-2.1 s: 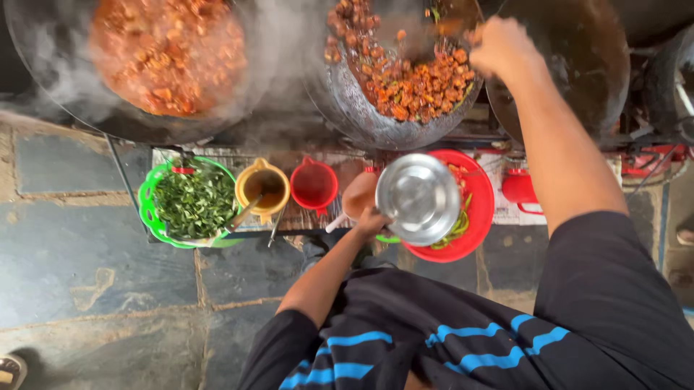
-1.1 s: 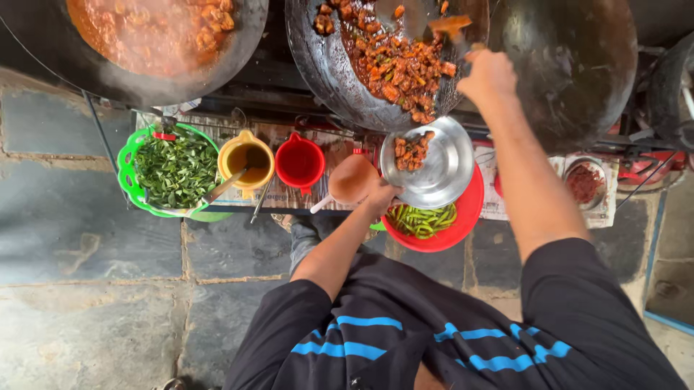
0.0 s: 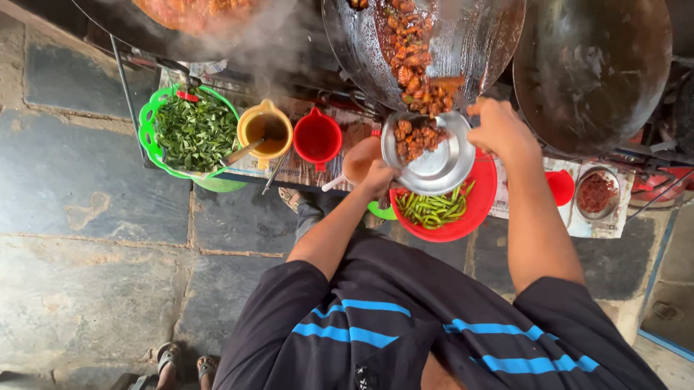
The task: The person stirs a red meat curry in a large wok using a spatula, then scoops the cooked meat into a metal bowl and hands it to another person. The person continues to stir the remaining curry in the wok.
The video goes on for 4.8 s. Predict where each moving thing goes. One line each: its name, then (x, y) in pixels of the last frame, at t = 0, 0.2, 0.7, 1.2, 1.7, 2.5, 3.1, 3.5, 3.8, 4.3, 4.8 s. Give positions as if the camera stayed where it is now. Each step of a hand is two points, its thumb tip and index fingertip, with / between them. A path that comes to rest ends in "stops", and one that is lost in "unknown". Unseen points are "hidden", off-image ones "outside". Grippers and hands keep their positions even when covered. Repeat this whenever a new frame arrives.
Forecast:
round steel bowl: (428, 152) (423, 150) (423, 146) (425, 139) (421, 145) (411, 152) (438, 179) (419, 163) (407, 152) (402, 144) (420, 140)
metal spatula with black handle: (458, 95) (454, 138) (432, 64) (471, 91) (467, 123) (466, 151) (470, 183) (484, 184) outside (415, 16) (453, 116)
left hand: (407, 168)/(411, 164) (403, 167)/(406, 161) (404, 165)/(406, 160) (405, 159)/(407, 155) (403, 167)/(405, 161) (393, 178)/(395, 170) (414, 205)/(415, 193) (399, 192)/(399, 181) (386, 177)/(387, 164) (380, 164)/(383, 157) (399, 159)/(401, 154)
right hand: (477, 139)/(470, 111) (494, 177)/(481, 147) (467, 106)/(453, 76) (508, 123)/(489, 94) (514, 163)/(490, 135) (510, 204)/(491, 166) (519, 231)/(498, 197) (530, 222)/(505, 189) (471, 29)/outside (438, 52)/(429, 24) (498, 145)/(471, 120)

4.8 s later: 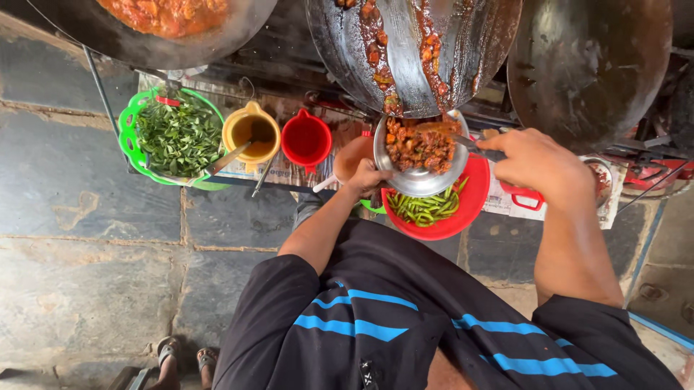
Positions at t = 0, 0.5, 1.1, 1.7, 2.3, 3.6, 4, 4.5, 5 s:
round steel bowl: (421, 152) (422, 156) (429, 154) (436, 159) (434, 176) (456, 139) (414, 182) (398, 160) (403, 156)
metal spatula with black handle: (460, 139) outside (473, 141) (478, 79) (566, 115) (571, 107) (562, 74) outside (403, 87)
left hand: (399, 172)/(401, 166) (399, 177)/(403, 168) (405, 173)/(407, 167) (413, 179)/(415, 174) (412, 202)/(413, 194) (416, 184)/(422, 177) (386, 205)/(390, 201) (376, 182)/(382, 174) (378, 176)/(383, 167)
right hand: (508, 173)/(479, 142) (451, 5)/outside (516, 176)/(492, 144) (495, 119)/(489, 89) (552, 158)/(579, 121) (518, 166)/(546, 150) (541, 130)/(561, 118) (406, 16)/outside (449, 122)/(425, 99)

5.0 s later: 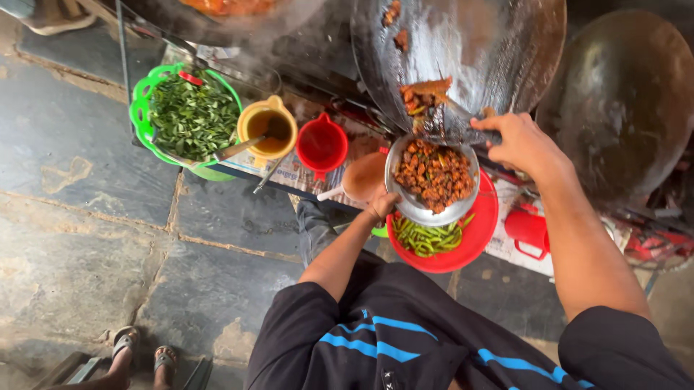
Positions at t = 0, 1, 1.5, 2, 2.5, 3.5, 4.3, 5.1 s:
round steel bowl: (432, 179) (436, 190) (433, 186) (431, 181) (431, 194) (388, 222) (63, 285) outside
metal spatula with black handle: (453, 105) (500, 173) (427, 72) (488, 175) (490, 186) (469, 281) (255, 167) outside
left hand: (401, 194)/(407, 186) (406, 206)/(411, 205) (405, 206)/(411, 202) (403, 201)/(409, 196) (403, 211)/(407, 208) (337, 247)/(346, 243) (91, 316)/(100, 308) outside
right hand: (497, 152)/(474, 122) (552, 217)/(521, 182) (467, 116)/(445, 84) (541, 211)/(509, 178) (555, 237)/(509, 199) (519, 369)/(520, 329) (279, 237)/(274, 218) (180, 52)/(185, 56)

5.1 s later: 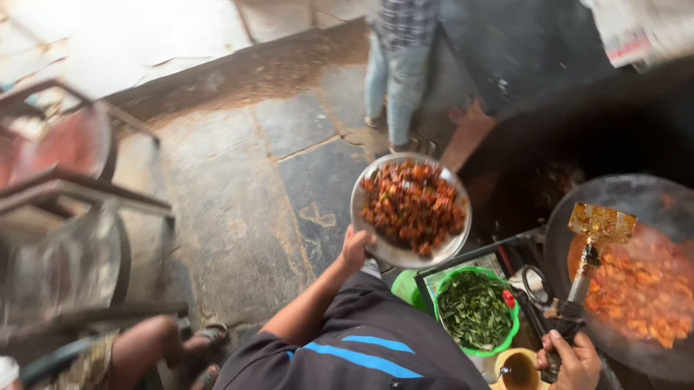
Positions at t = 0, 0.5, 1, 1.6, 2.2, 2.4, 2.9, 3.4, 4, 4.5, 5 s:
round steel bowl: (411, 210) (499, 87) (492, 61) (501, 51) (501, 51) (501, 51) (501, 51) hidden hidden hidden hidden
metal spatula with black handle: (583, 273) (620, 263) (608, 254) (586, 322) outside outside outside outside outside (683, 311) (621, 300)
left hand: (370, 236)/(372, 236) (449, 109)/(453, 107) (465, 80)/(461, 84) (461, 133)/(461, 129) (401, 272)/(411, 274) (394, 279)/(404, 282) (500, 300)/(528, 281) (487, 285)/(482, 278) (459, 290)/(459, 290) (463, 309)/(464, 310) (457, 312)/(458, 311)
right hand: (553, 333)/(552, 336) (560, 291)/(559, 291) (542, 270)/(540, 270) (502, 299)/(509, 306) outside outside outside outside outside outside/(693, 335) (608, 332)/(612, 310)

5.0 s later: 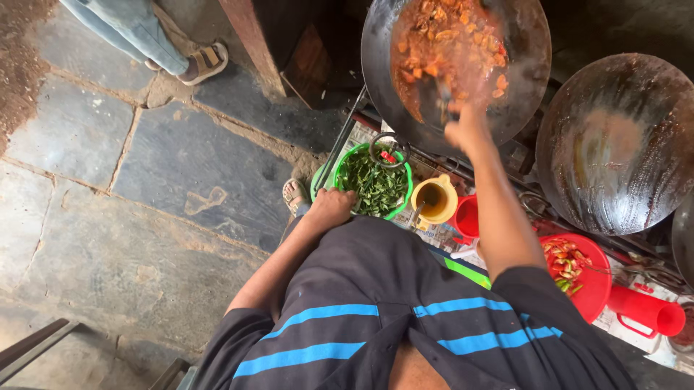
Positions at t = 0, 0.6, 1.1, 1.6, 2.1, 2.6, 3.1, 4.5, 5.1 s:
metal spatula with black handle: (446, 95) (474, 58) (459, 17) (439, 51) (475, 14) (449, 20) (494, 49) (397, 28) (468, 3)
left hand: (349, 204)/(351, 201) (350, 202)/(342, 203) (348, 208)/(341, 209) (341, 208)/(334, 210) (341, 208)/(333, 212) (341, 211)/(334, 214) (345, 211)/(337, 212) (339, 204)/(328, 206) (335, 201)/(326, 203)
right hand: (451, 131)/(446, 108) (495, 91)/(485, 61) (487, 34)/(468, 22) (457, 88)/(454, 65) (485, 56)/(482, 23) (476, 62)/(462, 32) (483, 80)/(495, 67) (408, 69)/(400, 63) (458, 46)/(468, 18)

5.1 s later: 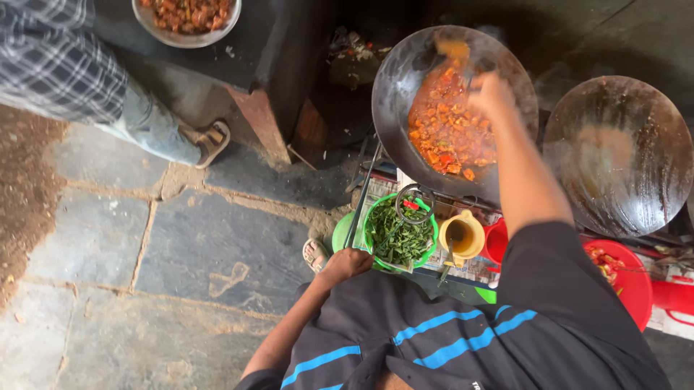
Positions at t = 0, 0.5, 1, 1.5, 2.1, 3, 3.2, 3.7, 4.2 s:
metal spatula with black handle: (463, 67) (481, 163) (509, 162) (552, 134) (506, 54) (512, 158) (480, 154) (520, 152) (453, 140)
left hand: (374, 259)/(363, 262) (384, 259)/(374, 259) (377, 262)/(366, 266) (378, 261)/(368, 268) (383, 261)/(375, 269) (392, 256)/(382, 259) (395, 256)/(385, 261) (389, 257)/(383, 259) (388, 261)/(381, 265)
right hand: (462, 102)/(465, 78) (515, 196)/(501, 176) (537, 187)/(544, 191) (572, 154)/(567, 137) (506, 75)/(518, 66) (555, 182)/(534, 163) (541, 170)/(515, 156) (559, 168)/(535, 157) (497, 162)/(477, 143)

